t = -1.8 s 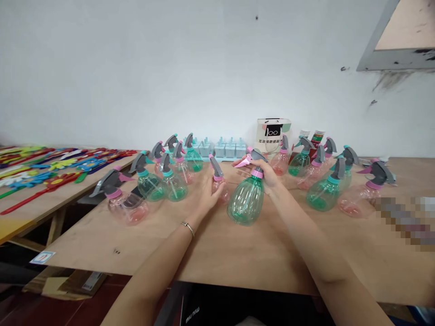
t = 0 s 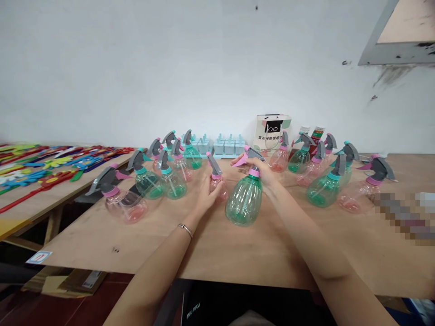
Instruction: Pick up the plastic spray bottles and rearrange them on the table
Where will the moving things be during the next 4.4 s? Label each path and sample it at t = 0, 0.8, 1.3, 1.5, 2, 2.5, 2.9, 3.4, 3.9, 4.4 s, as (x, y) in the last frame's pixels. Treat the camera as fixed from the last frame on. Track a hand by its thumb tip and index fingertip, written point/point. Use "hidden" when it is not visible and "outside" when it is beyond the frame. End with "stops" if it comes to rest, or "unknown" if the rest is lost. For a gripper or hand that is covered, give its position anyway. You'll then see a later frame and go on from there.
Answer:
green spray bottle with pink collar: (245, 193) (285, 173) (286, 170) stops
pink spray bottle: (217, 183) (219, 184) (220, 183) (222, 182) (239, 191) (247, 190) (254, 196) (250, 198) stops
pale green spray bottle with teal collar: (173, 181) (173, 181) (173, 181) (173, 181) (173, 181) (173, 181) (213, 184) (222, 184) stops
left hand: (222, 182)/(219, 171) (222, 182)/(219, 174) (225, 184)/(219, 173) (227, 187)/(218, 170) (238, 203)/(237, 181) (173, 171)/(140, 170) (219, 183)/(204, 171) (227, 187)/(218, 174) stops
right hand: (245, 159)/(241, 160) (287, 151)/(286, 151) (287, 161)/(303, 155) (290, 155)/(299, 150) (232, 184)/(230, 160) (246, 172)/(241, 161) (253, 162)/(242, 158) (249, 163)/(244, 165) (250, 159)/(244, 160) (247, 160)/(245, 165)

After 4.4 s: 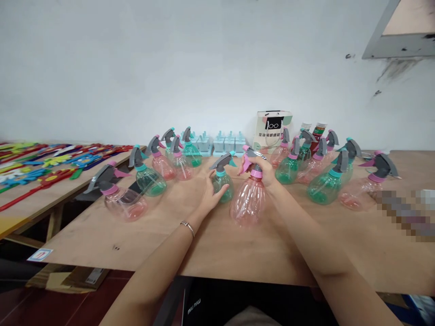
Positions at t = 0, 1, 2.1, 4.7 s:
pink spray bottle: (249, 195) (301, 183) stops
pale green spray bottle with teal collar: (222, 181) (222, 182) (236, 189) (240, 201)
left hand: (227, 184)/(216, 170) (227, 184)/(216, 170) (236, 194)/(228, 182) unknown
right hand: (247, 157)/(245, 162) (303, 162)/(301, 161) (226, 167)/(234, 153) (241, 160)/(238, 160)

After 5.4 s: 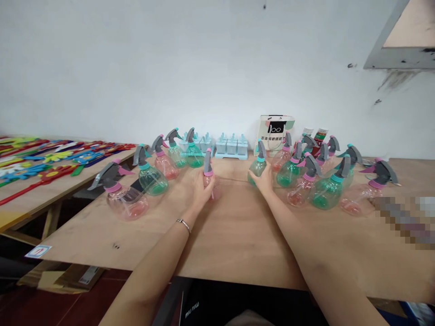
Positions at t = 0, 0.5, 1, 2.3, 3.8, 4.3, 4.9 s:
pale green spray bottle with teal collar: (258, 168) (263, 153) stops
pink spray bottle: (210, 180) (212, 179) (226, 179) (244, 191) (240, 194) (239, 194) (263, 175)
green spray bottle with teal collar: (194, 152) (194, 152) (194, 152) (211, 187) stops
left hand: (214, 176)/(211, 174) (216, 177)/(214, 176) (226, 188)/(220, 176) (212, 173)/(201, 155) (213, 181)/(212, 175) (214, 181)/(212, 176) (213, 181)/(211, 179)
right hand: (251, 169)/(265, 158) (253, 158)/(273, 150) unknown

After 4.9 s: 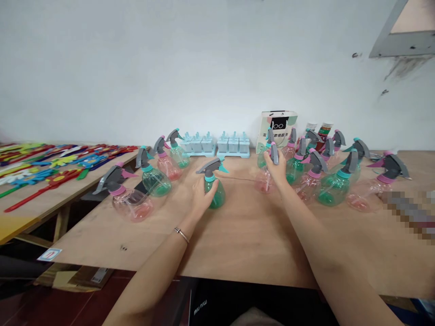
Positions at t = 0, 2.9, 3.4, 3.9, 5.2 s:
pink spray bottle: (266, 173) (271, 161) stops
green spray bottle with teal collar: (214, 188) (247, 202) (244, 201) (240, 198) (277, 181)
pink spray bottle: (130, 200) hidden hidden (215, 181) (216, 182)
right hand: (265, 153)/(268, 151) (243, 164)/(240, 166) (245, 160)/(245, 164) (249, 155)/(245, 163) (291, 164)/(308, 153)

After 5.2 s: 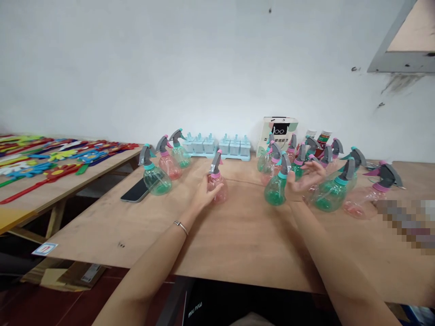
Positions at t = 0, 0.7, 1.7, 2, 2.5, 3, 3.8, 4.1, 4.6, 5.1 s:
pink spray bottle: (217, 183) (231, 187) (245, 208) (242, 199) (244, 207) (233, 202) (245, 164) (245, 156) (248, 144) (248, 144)
green spray bottle with teal collar: (156, 177) (156, 177) (202, 177) (202, 176) (202, 178) (203, 177) (203, 178) (203, 177) (208, 176) hidden
left hand: (221, 184)/(215, 174) (212, 186)/(206, 171) (208, 179)/(197, 168) (209, 179)/(198, 168) (210, 179)/(198, 168) (210, 180)/(198, 168) (210, 179)/(199, 167) (211, 180)/(200, 167) (217, 181)/(204, 167) (193, 169)/(183, 163)
right hand: (291, 168)/(307, 158) (224, 172)/(221, 165) (245, 153)/(233, 160) (247, 153)/(236, 158) (238, 160)/(227, 165) (234, 165)/(229, 169) (234, 169)/(249, 158) (239, 161)/(254, 153) (214, 172)/(225, 154) unknown

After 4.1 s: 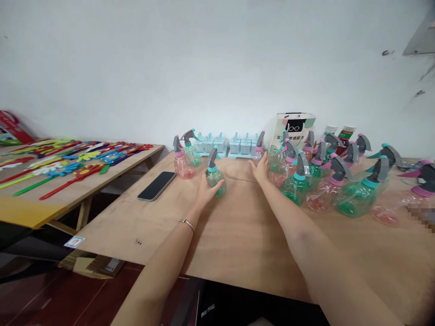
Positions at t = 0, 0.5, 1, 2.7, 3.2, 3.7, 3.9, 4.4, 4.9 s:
pink spray bottle: (258, 156) (265, 143) stops
green spray bottle with teal collar: (215, 177) (220, 176) hidden (243, 196) (241, 198) (247, 186) (252, 182) (260, 167) (261, 167)
pink spray bottle: (184, 162) (184, 162) (184, 162) hidden (217, 177) (219, 178) (218, 179) (218, 177) (237, 189)
left hand: (222, 180)/(211, 167) (228, 181)/(215, 168) (205, 170)/(195, 163) unknown
right hand: (250, 161)/(266, 152) (226, 172)/(236, 153) unknown

